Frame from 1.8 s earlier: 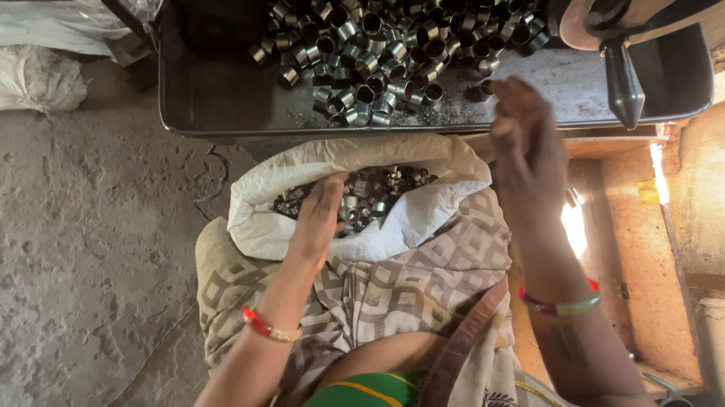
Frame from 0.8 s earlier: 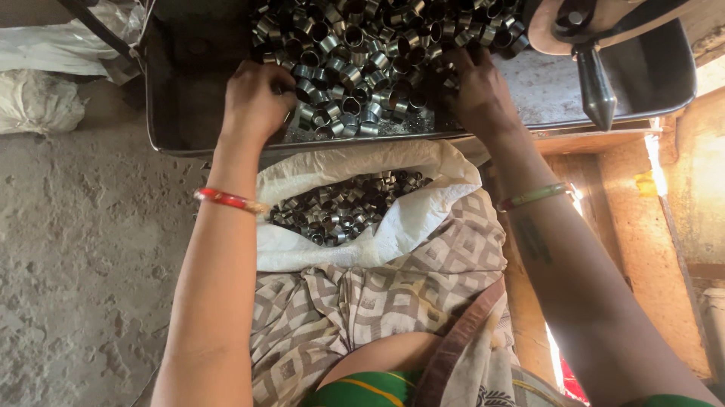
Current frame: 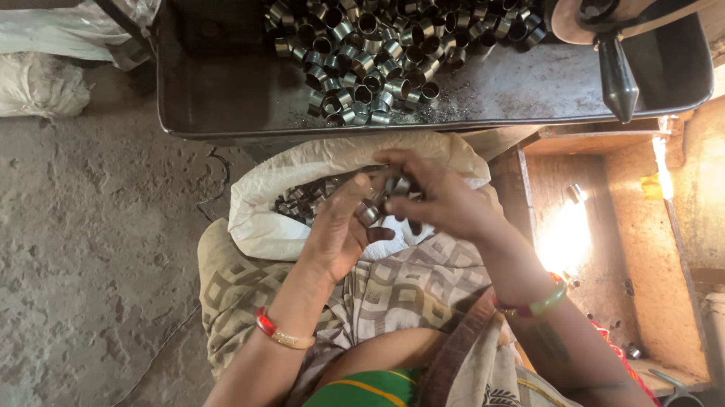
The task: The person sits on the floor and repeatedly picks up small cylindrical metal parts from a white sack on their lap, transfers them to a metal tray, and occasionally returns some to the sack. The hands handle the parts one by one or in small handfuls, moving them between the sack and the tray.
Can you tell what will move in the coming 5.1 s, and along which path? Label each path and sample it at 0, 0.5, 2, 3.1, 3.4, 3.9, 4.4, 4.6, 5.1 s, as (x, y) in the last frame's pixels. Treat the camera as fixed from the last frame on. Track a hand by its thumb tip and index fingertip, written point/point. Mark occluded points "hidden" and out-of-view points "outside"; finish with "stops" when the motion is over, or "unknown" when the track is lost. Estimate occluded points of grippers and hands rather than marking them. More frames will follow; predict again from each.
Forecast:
handful of metal rings: (398, 188) (393, 203) hidden hidden hidden hidden hidden hidden hidden
handful of metal rings: hidden hidden (295, 53) (366, 188) (352, 203) hidden hidden hidden hidden
handful of metal rings: hidden hidden (494, 46) (447, 176) (435, 193) (405, 201) (386, 210) (387, 218) (380, 215)
left hand: (362, 183)/(381, 178) (360, 191)/(371, 171) (304, 67)/(293, 31) (351, 179)/(359, 166) (343, 197)/(345, 196) (352, 191)/(370, 185) (358, 194)/(394, 193) (371, 203)/(396, 198) (360, 195)/(389, 190)
right hand: (392, 203)/(380, 155) (379, 216)/(366, 159) (524, 29)/(506, 22) (475, 148)/(431, 151) (461, 168)/(422, 170) (417, 200)/(400, 181) (415, 207)/(403, 174) (417, 207)/(409, 174) (408, 203)/(405, 189)

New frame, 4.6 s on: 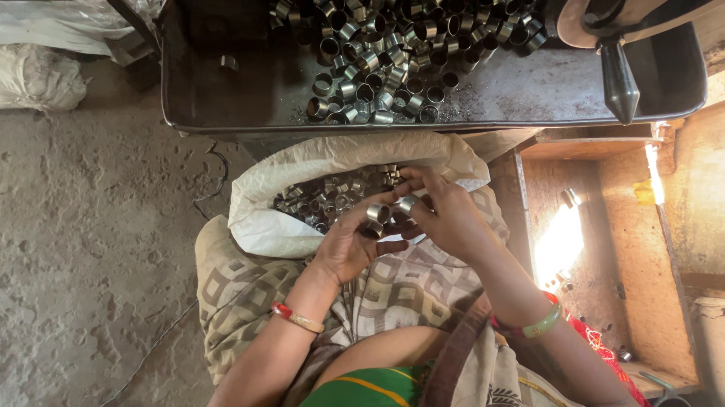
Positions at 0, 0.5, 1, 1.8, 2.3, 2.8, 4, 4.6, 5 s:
handful of metal rings: (386, 216) (379, 214) (349, 190) hidden hidden hidden hidden hidden hidden
handful of metal rings: hidden hidden hidden (420, 64) (439, 110) (388, 227) hidden hidden hidden
handful of metal rings: hidden hidden hidden hidden hidden hidden hidden (326, 32) (278, 57)
handful of metal rings: hidden hidden hidden hidden hidden hidden hidden (458, 77) (481, 59)
left hand: (371, 201)/(396, 197) (360, 193)/(388, 189) (337, 185)/(352, 177) (332, 205)/(338, 198) (351, 166)/(376, 162) (377, 189)/(403, 179) (352, 103)/(342, 92) (347, 87)/(344, 23) (277, 38)/(272, 20)
right hand: (416, 205)/(409, 172) (408, 201)/(405, 188) (451, 125)/(457, 106) (410, 77)/(412, 47) (446, 82)/(429, 87) (386, 194)/(393, 154) (458, 104)/(509, 45) (440, 105)/(449, 76) (487, 56)/(487, 33)

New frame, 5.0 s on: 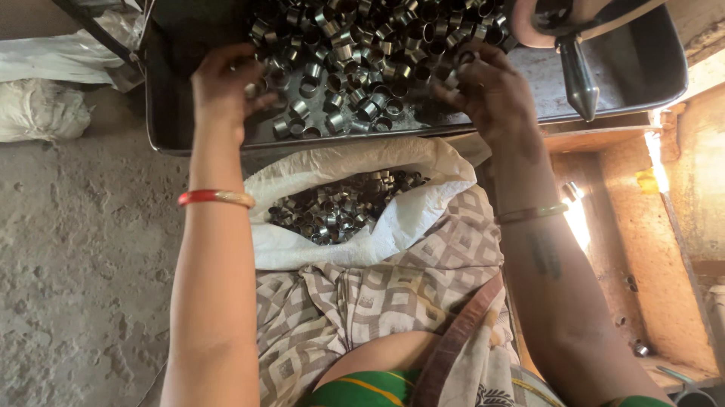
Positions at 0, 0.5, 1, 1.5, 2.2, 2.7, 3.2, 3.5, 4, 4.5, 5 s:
handful of metal rings: (261, 84) (302, 135) (335, 224) hidden hidden hidden hidden hidden hidden hidden hidden
handful of metal rings: (458, 72) (439, 134) (412, 191) (346, 224) (348, 216) (339, 218) hidden hidden hidden hidden hidden
handful of metal rings: hidden hidden hidden hidden hidden hidden (349, 56) (339, 70) (320, 117) (352, 190) (339, 208)
handful of metal rings: hidden hidden hidden hidden hidden hidden (413, 45) (434, 60) (445, 73) (341, 137) hidden
left hand: (258, 67)/(252, 49) (297, 141)/(303, 103) (337, 236)/(347, 192) (328, 195)/(356, 192) (320, 193)/(354, 185) (345, 200)/(348, 188) (364, 97)/(350, 29) (341, 86)/(328, 49) (312, 121)/(323, 106) (329, 169)/(343, 167) (337, 193)/(336, 190)
right hand: (463, 70)/(462, 47) (445, 108)/(434, 109) (425, 175)/(406, 168) (418, 151)/(415, 132) (420, 135)/(413, 120) (403, 105)/(428, 39) (388, 91)/(384, 27) (422, 82)/(407, 43) (451, 59)/(446, 45) (339, 143)/(331, 114) (465, 89)/(476, 78)

